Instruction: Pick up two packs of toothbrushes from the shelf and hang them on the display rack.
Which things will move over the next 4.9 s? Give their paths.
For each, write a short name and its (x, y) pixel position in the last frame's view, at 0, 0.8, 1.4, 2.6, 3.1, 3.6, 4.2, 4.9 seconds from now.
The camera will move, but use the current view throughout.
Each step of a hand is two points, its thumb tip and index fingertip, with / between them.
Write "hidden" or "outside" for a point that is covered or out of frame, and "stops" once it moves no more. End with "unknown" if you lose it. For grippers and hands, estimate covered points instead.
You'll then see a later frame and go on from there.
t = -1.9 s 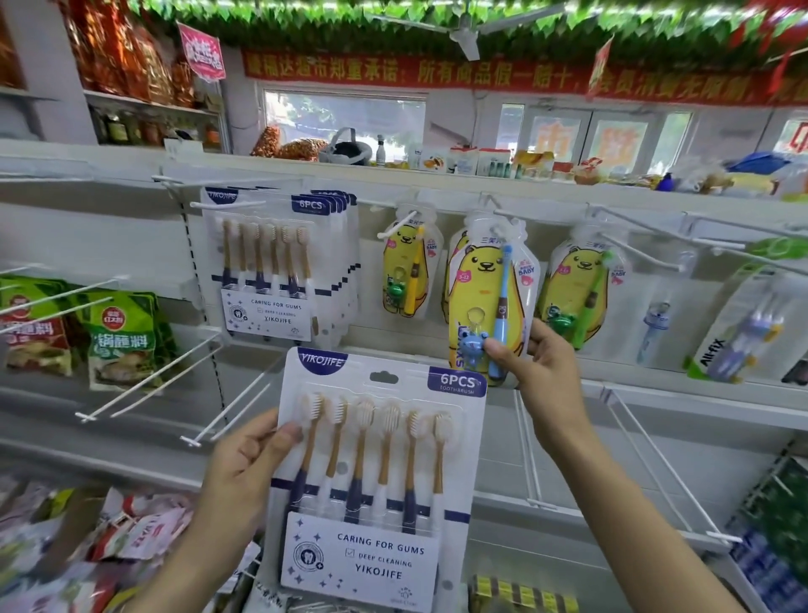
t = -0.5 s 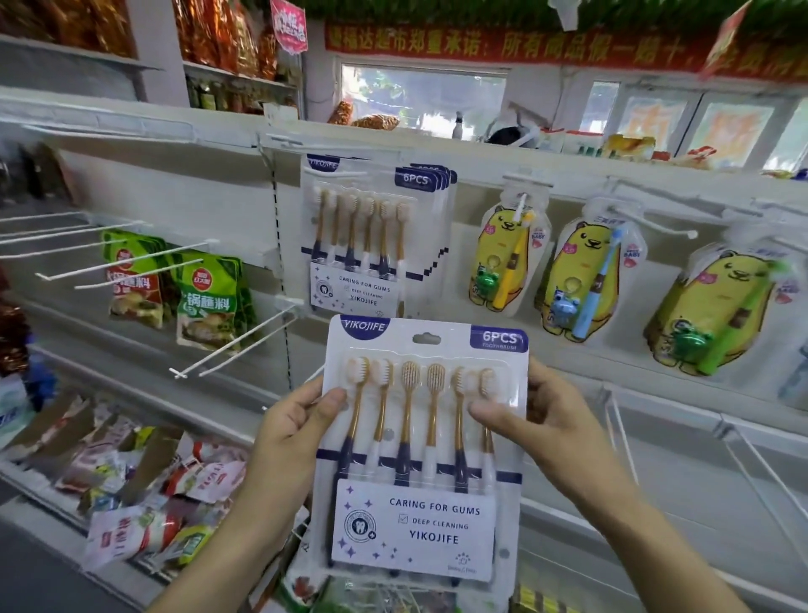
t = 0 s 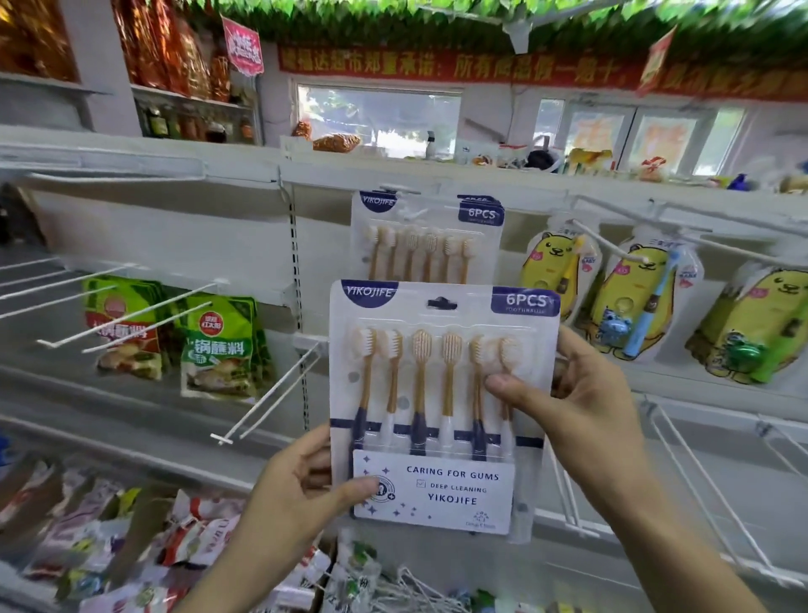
YIKOJIFE six-toothbrush pack: (439, 404) (409, 311) (419, 289) (399, 292) stops
left hand: (390, 479)/(373, 432) (346, 370)/(345, 330) (372, 332)/(370, 308) (554, 506)/(563, 443) outside unknown
right hand: (489, 385)/(499, 326) (446, 286)/(463, 250) (450, 271)/(461, 250) (671, 550)/(685, 486) outside unknown

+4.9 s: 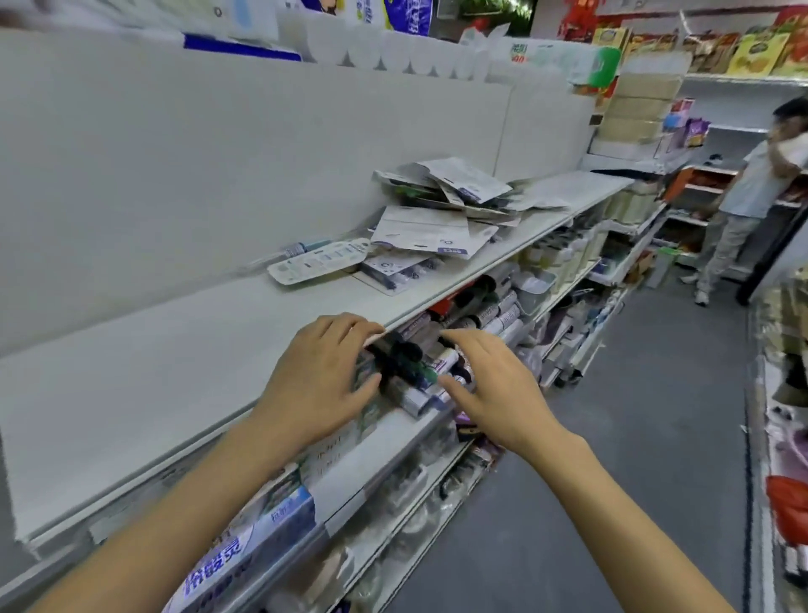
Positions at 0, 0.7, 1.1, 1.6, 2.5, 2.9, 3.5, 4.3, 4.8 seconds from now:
yellow bear pack with yellow toothbrush: (318, 262) (339, 255) (322, 247) (280, 207) outside hidden hidden hidden hidden
YIKOJIFE six-toothbrush pack: (423, 231) (427, 227) (416, 218) (390, 183) outside hidden hidden hidden hidden
left hand: (375, 376)/(377, 332) (339, 274)/(320, 242) (310, 266)/(315, 248) (286, 232)/(279, 225) outside unknown
right hand: (439, 371)/(442, 329) (454, 264)/(448, 237) (440, 252)/(434, 227) (417, 190)/(416, 179) (49, 257)/(27, 211) unknown

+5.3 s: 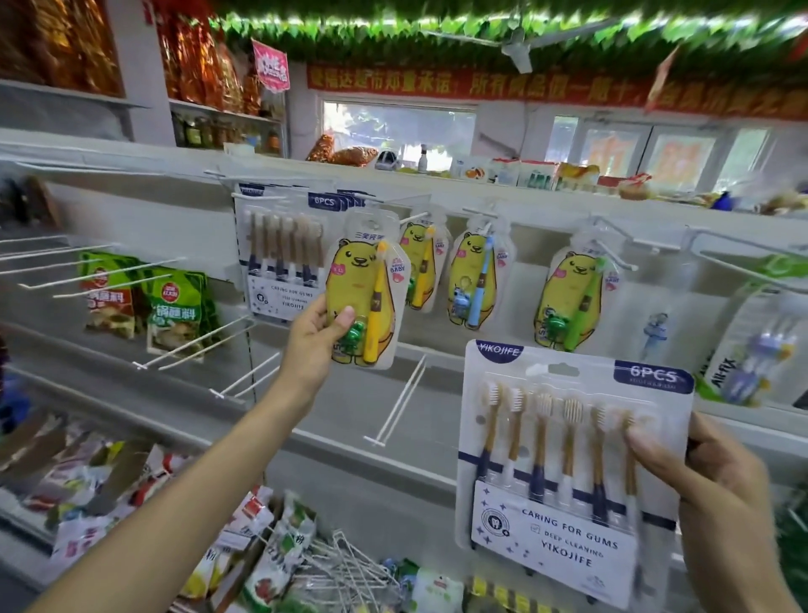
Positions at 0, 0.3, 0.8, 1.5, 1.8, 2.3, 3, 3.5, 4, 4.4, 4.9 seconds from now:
yellow bear pack with yellow toothbrush: (366, 291) (373, 290) (399, 273) (413, 261) (411, 253) stops
YIKOJIFE six-toothbrush pack: (568, 470) (577, 481) (547, 478) (536, 458) (501, 445) (407, 403) (372, 324) (392, 307) (397, 293) (392, 286) (363, 265)
left hand: (351, 310)/(360, 290) (357, 305)/(367, 288) (387, 286)/(394, 275) (406, 272)/(401, 280) (388, 306)/(384, 311) (251, 397)/(255, 366) (181, 319)/(195, 293) (225, 302)/(228, 283) (250, 296)/(252, 280) (242, 312)/(230, 288) (281, 381)/(297, 345)
right hand: (633, 440)/(627, 393) (623, 445)/(615, 401) (553, 423)/(555, 387) (539, 393)/(533, 369) (481, 386)/(482, 345) (331, 324)/(331, 300) (246, 238)/(250, 219) (282, 233)/(284, 216) (303, 235)/(311, 225) (307, 264)/(331, 263) (361, 389)/(380, 359)

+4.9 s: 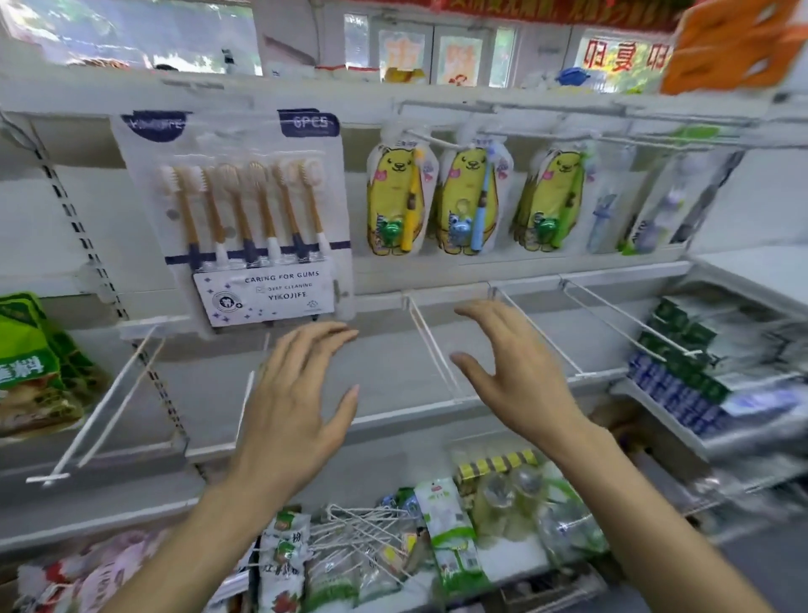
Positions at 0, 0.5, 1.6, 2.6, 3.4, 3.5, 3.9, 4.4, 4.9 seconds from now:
single light-blue toothbrush in clear case: hidden hidden (803, 240) (803, 240) (803, 240) (803, 240) outside (792, 241) outside
left hand: (357, 387)/(353, 336) (645, 423)/(636, 360) outside outside outside outside outside outside outside
right hand: (454, 354)/(458, 313) (710, 429)/(717, 369) outside outside outside outside outside outside outside

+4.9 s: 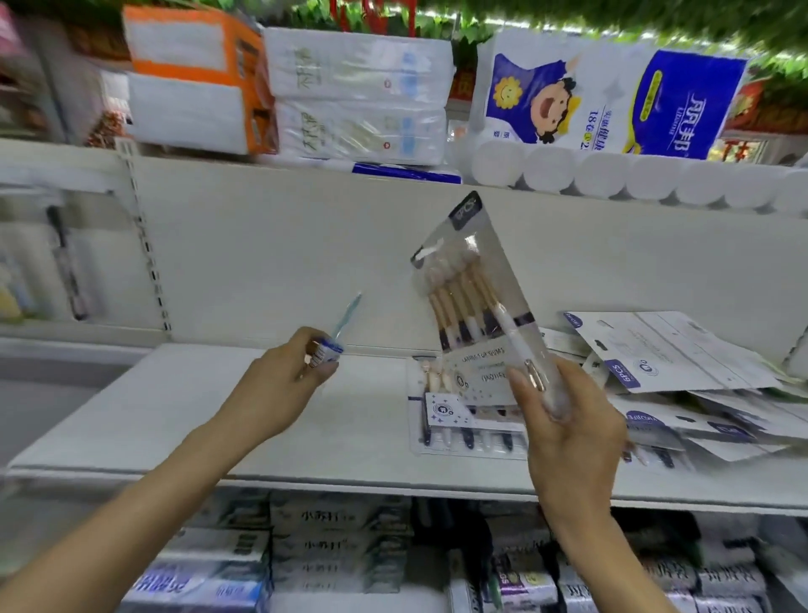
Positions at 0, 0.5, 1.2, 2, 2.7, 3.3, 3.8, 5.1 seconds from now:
single light-blue toothbrush in clear case: (328, 346) (171, 448) outside outside outside outside outside outside
YIKOJIFE six-toothbrush pack: (482, 310) (291, 381) outside outside outside outside outside outside
left hand: (334, 358)/(333, 346) (164, 457)/(172, 427) outside outside outside outside outside outside
right hand: (519, 368)/(527, 355) (341, 465)/(360, 448) outside outside outside outside outside outside

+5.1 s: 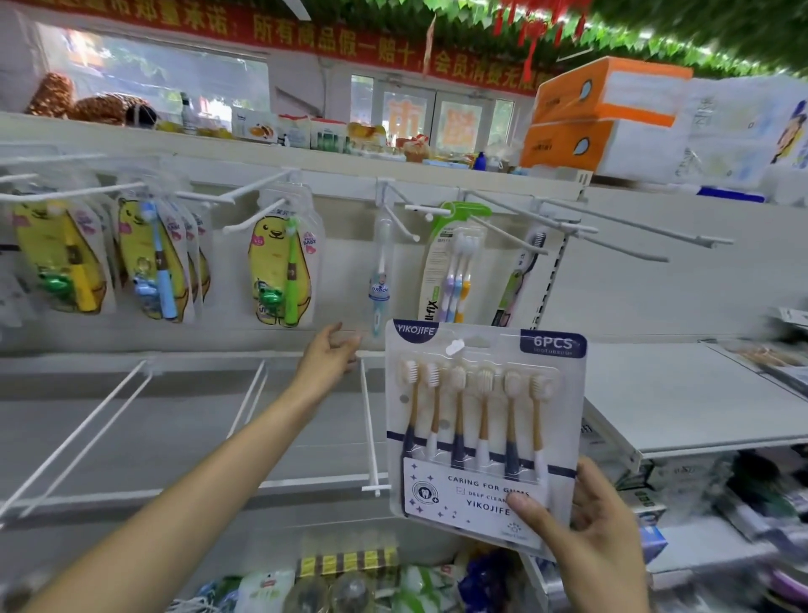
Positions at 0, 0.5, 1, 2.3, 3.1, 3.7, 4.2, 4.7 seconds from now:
YIKOJIFE six-toothbrush pack: (482, 436) (352, 485) (98, 581) outside outside outside outside outside
left hand: (361, 334)/(343, 322) (335, 502)/(336, 449) outside/(18, 612) outside outside outside outside outside

